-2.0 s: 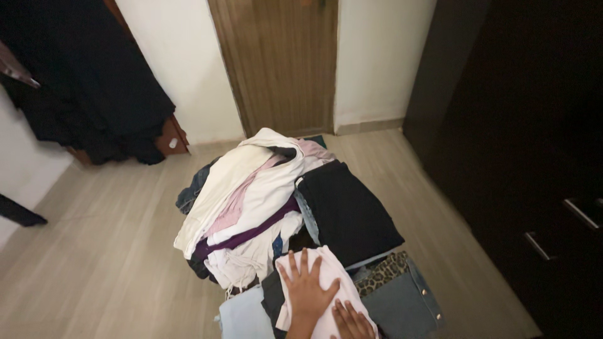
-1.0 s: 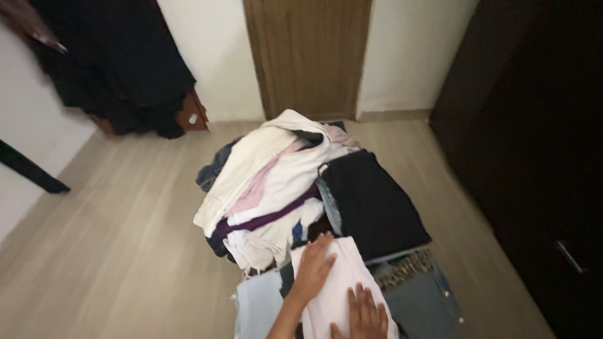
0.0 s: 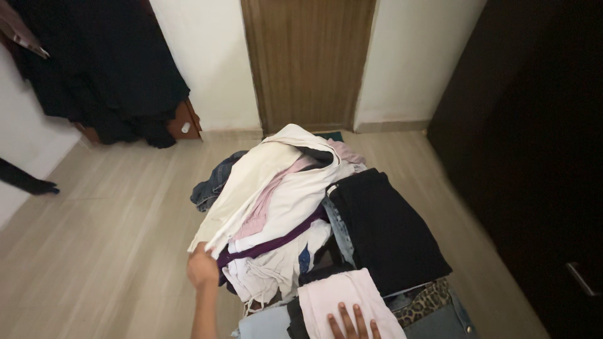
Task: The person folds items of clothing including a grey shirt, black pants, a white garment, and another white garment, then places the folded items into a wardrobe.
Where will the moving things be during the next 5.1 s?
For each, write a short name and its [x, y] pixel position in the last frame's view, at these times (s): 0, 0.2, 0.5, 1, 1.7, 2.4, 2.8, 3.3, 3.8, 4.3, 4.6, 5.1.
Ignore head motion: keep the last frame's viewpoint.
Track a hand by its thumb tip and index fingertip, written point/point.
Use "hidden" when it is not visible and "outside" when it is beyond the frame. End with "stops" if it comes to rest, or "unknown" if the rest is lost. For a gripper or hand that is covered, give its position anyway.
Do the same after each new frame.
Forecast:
cream trousers with a dark label: [245, 186] [249, 200] [289, 217] [319, 228] [264, 218] [255, 222] stops
white elastic-waist pants: [298, 196] [298, 196] [298, 196] [298, 196] [298, 196] [316, 174] [318, 162] [325, 176] [351, 214] [424, 242] [414, 287] [464, 314]
left hand: [209, 252]/[208, 247] [239, 263]/[240, 246] [301, 262]/[304, 254] [351, 284]/[351, 277] [261, 235]/[238, 216] [371, 284]/[363, 272] [365, 283]/[362, 280] [381, 312]/[366, 285] [374, 311]/[344, 279] [329, 271]/[347, 260] [378, 257]/[375, 249] [499, 338]/[506, 325]
right hand: [330, 333]/[334, 309] [329, 335]/[334, 309] outside/[337, 304] [320, 291]/[347, 253] [331, 285]/[330, 271] [320, 169]/[321, 160] [324, 169]/[327, 167] [331, 205]/[336, 205] [404, 247]/[415, 252] outside outside/[522, 326] outside

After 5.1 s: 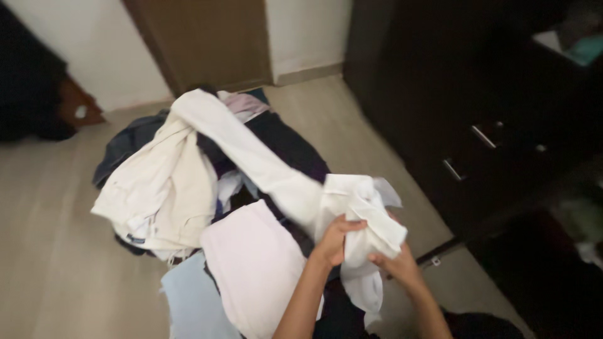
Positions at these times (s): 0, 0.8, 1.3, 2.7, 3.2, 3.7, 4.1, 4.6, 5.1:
white elastic-waist pants: [337, 212] [515, 284] [461, 294] [508, 282] [516, 250] [500, 274] [560, 269] [513, 262] [500, 261]
left hand: [364, 222]/[371, 212] [439, 313]/[433, 259] [405, 264]/[422, 268] [468, 221]/[457, 200] [498, 228]/[498, 179] [503, 213]/[499, 181] [463, 229]/[444, 203] [413, 317]/[410, 318] [373, 262]/[382, 276]
right hand: [372, 258]/[392, 222] [585, 325]/[599, 286] [514, 305]/[514, 288] [578, 253]/[582, 266] [523, 245]/[523, 218] [521, 241]/[531, 199] outside outside [543, 211]/[567, 184]

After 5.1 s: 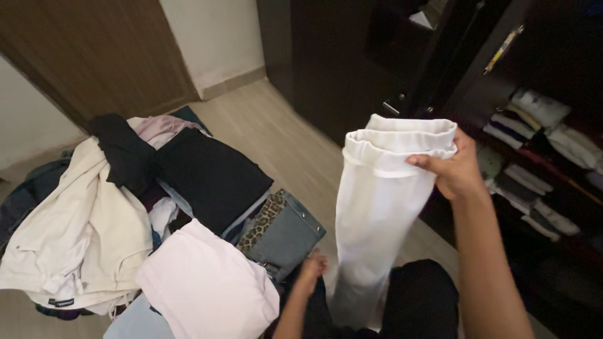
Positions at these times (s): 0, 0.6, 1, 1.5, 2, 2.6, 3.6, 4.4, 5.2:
white elastic-waist pants: [379, 207] [428, 213] [397, 245] [224, 186] [187, 258] [167, 282] [164, 261] [193, 255] [202, 251]
left hand: [319, 245]/[331, 255] [312, 218]/[347, 210] [329, 193]/[335, 187] [168, 173]/[158, 152] outside outside [162, 276]/[145, 256] [136, 298]/[136, 293] [171, 278]/[160, 265]
right hand: [411, 158]/[423, 132] [492, 221]/[502, 181] [503, 242]/[512, 206] [365, 187]/[362, 167] [302, 178]/[300, 179] [297, 178]/[292, 173] [183, 232]/[161, 248] [226, 230]/[228, 229] [287, 242]/[288, 242]

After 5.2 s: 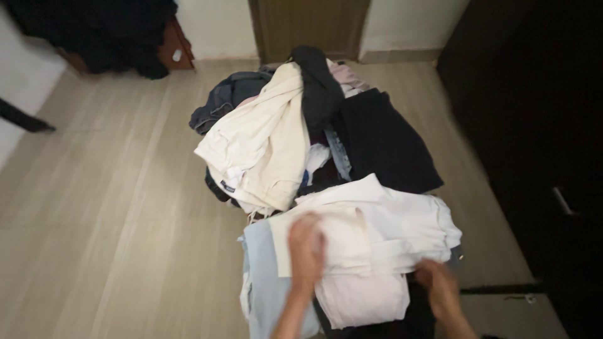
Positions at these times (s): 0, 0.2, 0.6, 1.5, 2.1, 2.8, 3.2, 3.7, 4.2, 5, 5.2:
white elastic-waist pants: [367, 231] [367, 231] [379, 234] [472, 236] [369, 247] [373, 244] [380, 248] [370, 250] [366, 249] [360, 241] [358, 244]
left hand: [319, 236]/[317, 220] [361, 256]/[348, 229] [372, 255]/[350, 218] [452, 249]/[419, 216] [320, 240]/[316, 230] [355, 240]/[331, 230] [355, 227]/[347, 234] [330, 236]/[328, 240] [329, 237]/[326, 245] [312, 225]/[313, 227] [304, 230]/[301, 235]
right hand: [418, 260]/[415, 259] [415, 269]/[399, 272] [424, 248]/[410, 246] [535, 232]/[543, 199] [360, 289]/[345, 241] [409, 226]/[414, 209] [393, 224]/[394, 215] [388, 227]/[384, 214] [378, 224]/[382, 208] [385, 196]/[382, 201] [406, 222]/[408, 214]

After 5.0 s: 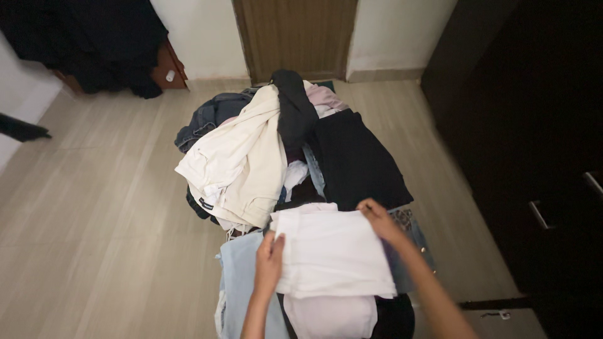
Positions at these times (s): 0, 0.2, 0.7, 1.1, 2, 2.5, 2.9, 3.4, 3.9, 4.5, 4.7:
white elastic-waist pants: [332, 253] [329, 256] [319, 256] [315, 256] [318, 252] [318, 239] [315, 248] [325, 258] [334, 254] stops
left hand: [283, 238]/[285, 240] [277, 243]/[275, 248] [373, 306]/[372, 287] [369, 303]/[372, 296] [282, 297]/[279, 291] [278, 261]/[313, 245] [281, 221]/[287, 216] [297, 230]/[287, 231] [335, 239]/[332, 213] [331, 233]/[329, 211] [329, 234]/[330, 213]
right hand: [360, 207]/[358, 213] [379, 233]/[382, 225] [381, 303]/[383, 292] [378, 313]/[382, 302] [368, 248]/[363, 248] [350, 245]/[346, 225] [340, 309]/[353, 282] [374, 304]/[383, 280] [324, 273]/[338, 239] [333, 267]/[343, 244] [338, 264]/[345, 244]

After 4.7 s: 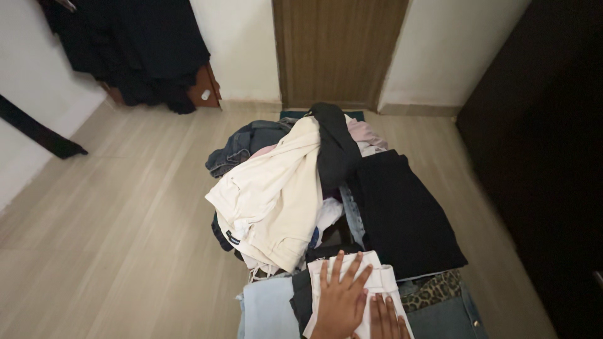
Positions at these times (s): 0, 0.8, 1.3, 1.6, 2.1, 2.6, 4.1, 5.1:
charcoal black pants: [335, 145] [332, 141] [330, 155] [358, 185] [517, 206] outside outside outside
left hand: [366, 292]/[369, 267] [356, 256]/[353, 237] [348, 257]/[330, 233] [358, 270]/[322, 238] [378, 291]/[338, 254] outside/[432, 304] outside outside
right hand: [368, 322]/[377, 299] [329, 169]/[338, 144] [346, 197]/[348, 181] [388, 223]/[396, 205] outside outside outside outside

